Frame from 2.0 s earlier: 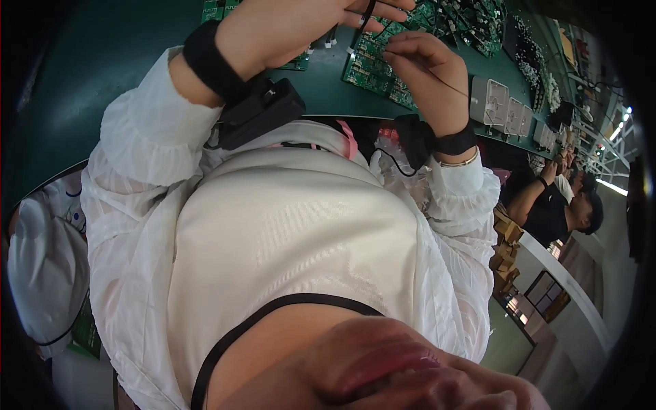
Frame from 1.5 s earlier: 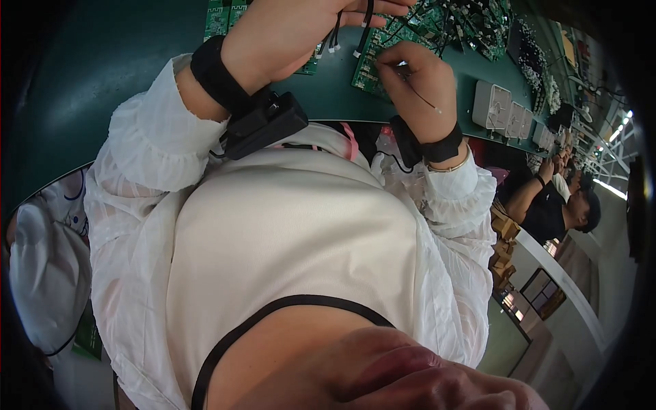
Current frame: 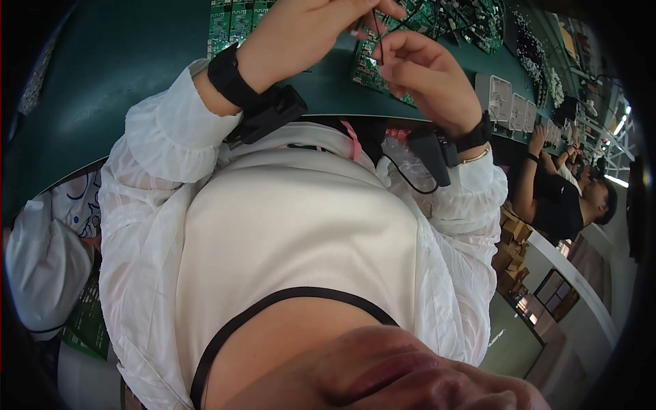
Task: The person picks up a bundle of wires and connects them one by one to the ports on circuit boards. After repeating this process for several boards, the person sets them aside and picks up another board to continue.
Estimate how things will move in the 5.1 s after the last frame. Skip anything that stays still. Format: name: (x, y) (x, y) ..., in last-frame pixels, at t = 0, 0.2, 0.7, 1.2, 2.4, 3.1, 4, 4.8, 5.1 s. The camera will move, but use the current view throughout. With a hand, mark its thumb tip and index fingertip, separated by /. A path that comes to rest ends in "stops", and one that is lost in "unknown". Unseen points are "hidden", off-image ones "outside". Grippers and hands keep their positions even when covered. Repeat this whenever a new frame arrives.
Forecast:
green circuit board panel: (390, 56) (390, 56) (390, 56) (390, 56) (390, 56) (460, 86) (551, 68) (551, 62) (551, 58)
bundle of black wires: (364, 16) (350, 19) (314, 28) (317, 29) (328, 45) (329, 47) outside outside outside
black wire with white plugs: (379, 39) (456, 67) (412, 72) (401, 43) (422, 69) hidden hidden hidden hidden
white plastic housing: (494, 98) (494, 98) (494, 98) (494, 98) (494, 98) (494, 98) (494, 98) (481, 90) (497, 91)
left hand: outside/(386, 11) outside/(382, 15) outside outside (344, 48)/(346, 56) (348, 41)/(353, 61) outside outside outside
right hand: (385, 71)/(376, 53) (405, 91)/(402, 79) (376, 75)/(377, 69) (374, 70)/(375, 61) (448, 96)/(440, 86) (478, 114)/(471, 102) (551, 83)/(549, 80) (502, 104)/(504, 108) (515, 107)/(516, 109)

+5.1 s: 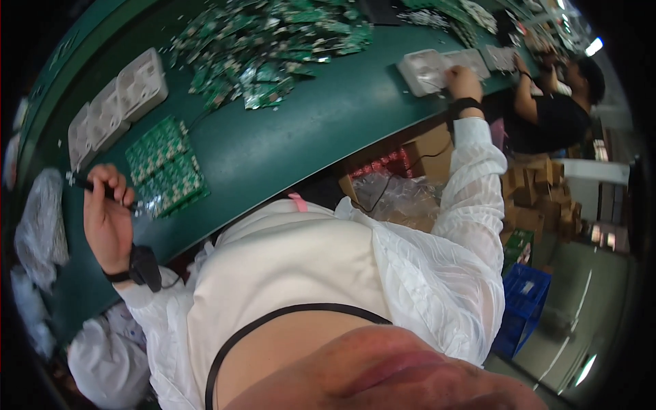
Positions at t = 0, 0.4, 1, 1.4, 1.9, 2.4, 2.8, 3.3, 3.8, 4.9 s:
green circuit board panel: (166, 167) (166, 167) (166, 167) (166, 167) (163, 175) (255, 167) (264, 165) (264, 163) (250, 169) (250, 169)
bundle of black wires: (98, 189) (112, 200) (141, 183) (117, 205) (127, 195) (208, 158) (229, 175) (254, 194) (224, 195) (233, 174)
black wire with white plugs: hidden hidden (139, 160) (204, 122) (200, 138) (358, 127) (371, 130) (354, 120) (286, 102) hidden
white plastic housing: (423, 72) (442, 68) stops
left hand: (96, 178)/(105, 175) (109, 190)/(121, 182) (139, 170)/(160, 152) (127, 198)/(128, 184) (152, 200)/(137, 190) (218, 171)/(215, 153) (234, 136)/(228, 124) (245, 204)/(246, 179) (216, 144)/(241, 144) (219, 139)/(250, 134)
right hand: (450, 72)/(452, 73) (450, 53)/(450, 47) (162, 191)/(155, 180) (202, 141)/(207, 142) (204, 164)/(210, 166) (343, 161)/(342, 161) (344, 134)/(340, 127) (319, 129)/(317, 122) (272, 122)/(271, 118) (284, 149)/(279, 141)

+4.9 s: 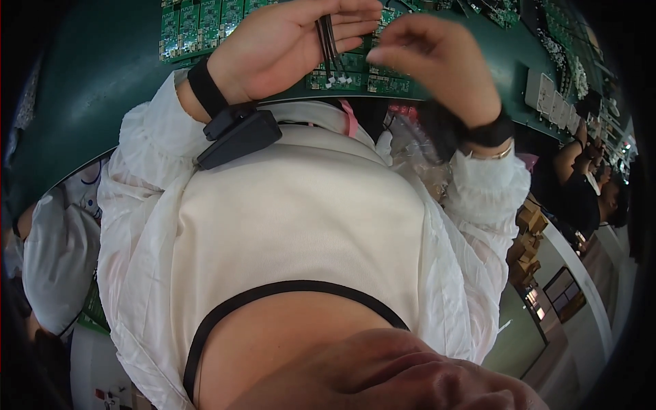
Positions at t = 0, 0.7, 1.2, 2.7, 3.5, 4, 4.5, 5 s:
bundle of black wires: (328, 43) (344, 38) (350, 40) (323, 33) (331, 39) (322, 42) stops
black wire with white plugs: hidden hidden (440, 46) (408, 16) (403, 11) (403, 11) (403, 11) hidden
black wire with white plugs: hidden hidden hidden hidden (363, 34) (427, 51) (428, 69) (410, 22)
left hand: outside/(381, 14) outside/(387, 9) (372, 34)/(384, 50) outside/(367, 15) (356, 8)/(384, 25) (350, 13)/(374, 31) unknown
right hand: (397, 53)/(397, 42) (356, 73)/(355, 50) (442, 49)/(436, 37) (405, 39)/(408, 30) (389, 64)/(387, 54) (411, 50)/(410, 42) (400, 49)/(395, 41) (397, 38)/(398, 35)

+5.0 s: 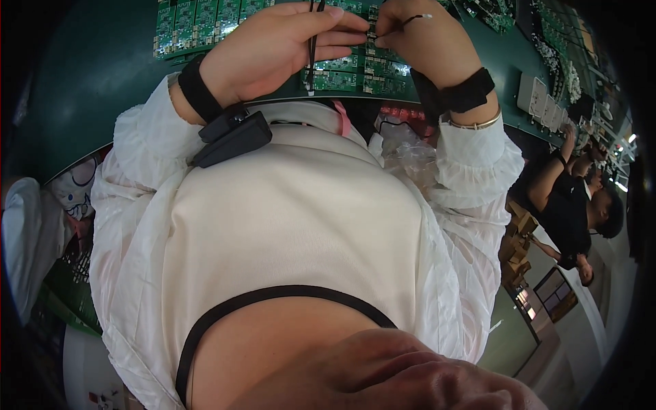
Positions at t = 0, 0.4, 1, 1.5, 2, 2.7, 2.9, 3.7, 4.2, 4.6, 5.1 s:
bundle of black wires: (313, 43) (322, 36) (325, 44) (316, 34) (313, 36) (311, 35) (311, 35) (313, 33) (333, 22) (330, 35) (303, 31)
black wire with white plugs: hidden hidden (371, 43) (423, 93) (410, 100) (416, 67) (417, 68) (423, 40) (409, 34) stops
black wire with white plugs: hidden hidden hidden hidden hidden hidden hidden hidden hidden (443, 76) (399, 81)
left hand: (335, 10)/(359, 28) outside/(371, 6) (361, 26)/(378, 44) outside/(373, 20) outside/(363, 15) outside/(361, 15) outside/(360, 14) outside/(363, 10) outside (352, 27)/(367, 41) (315, 9)/(351, 20)
right hand: (392, 37)/(392, 35) (361, 77)/(368, 65) (395, 62)/(392, 47) (398, 72)/(398, 61) (391, 70)/(386, 61) (381, 62)/(379, 54) (383, 66)/(382, 55) (400, 77)/(403, 67) (349, 67)/(352, 50) (421, 70)/(425, 62) (388, 79)/(390, 74)

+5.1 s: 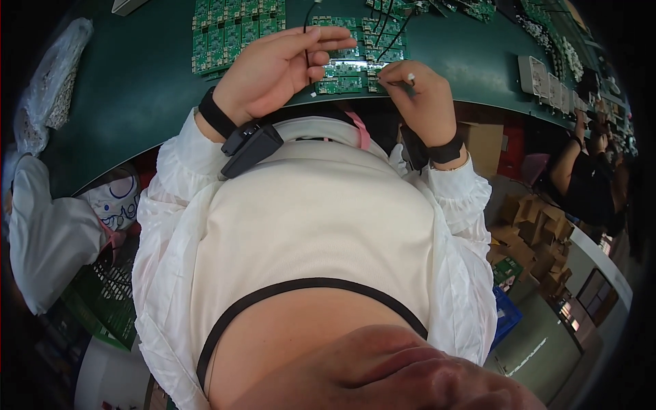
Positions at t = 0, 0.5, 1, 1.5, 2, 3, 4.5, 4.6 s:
green circuit board panel: (359, 56) (359, 56) (359, 56) (359, 56) (375, 55) (367, 50) (363, 56) (363, 56)
bundle of black wires: (306, 49) (304, 51) (305, 34) hidden hidden hidden hidden hidden
black wire with white plugs: (397, 81) (382, 29) (399, 36) hidden hidden hidden hidden hidden
black wire with white plugs: hidden hidden hidden (328, 16) (426, 16) outside outside outside
left hand: (311, 29)/(344, 34) (309, 31)/(339, 37) (310, 5)/(354, 17) outside (345, 98)/(352, 64) (320, 85)/(331, 69) (312, 94)/(332, 69) (312, 94)/(331, 70)
right hand: (390, 83)/(389, 77) (379, 73)/(377, 70) (426, 75)/(422, 68) (346, 65)/(340, 52) (381, 22)/(374, 12) (338, 17)/(336, 11) outside outside

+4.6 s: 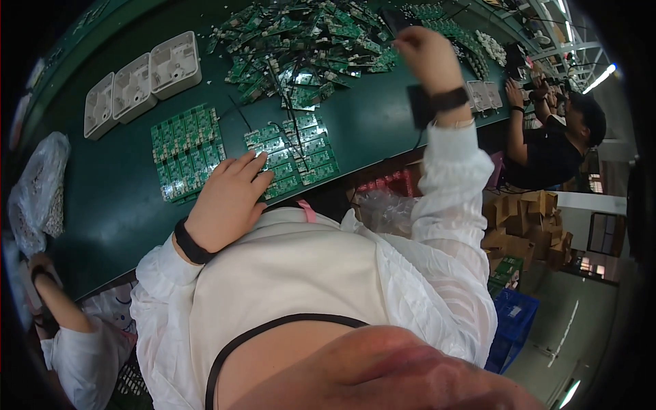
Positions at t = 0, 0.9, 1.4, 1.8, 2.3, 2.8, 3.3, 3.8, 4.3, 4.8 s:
bundle of black wires: hidden hidden hidden hidden (466, 25) (282, 94) (218, 126) (241, 124) (225, 155) (220, 179)
black wire with white plugs: hidden hidden hidden hidden hidden hidden hidden (269, 110) (287, 121) (267, 118)
right hand: (395, 43)/(397, 38) (422, 44)/(427, 43) (428, 39)/(429, 39) (440, 24)/(439, 25) (464, 23)/(463, 24) (307, 107)/(295, 117) (286, 139)/(282, 118) (287, 140)/(273, 128) (287, 127)/(281, 118) (273, 138)/(269, 130)

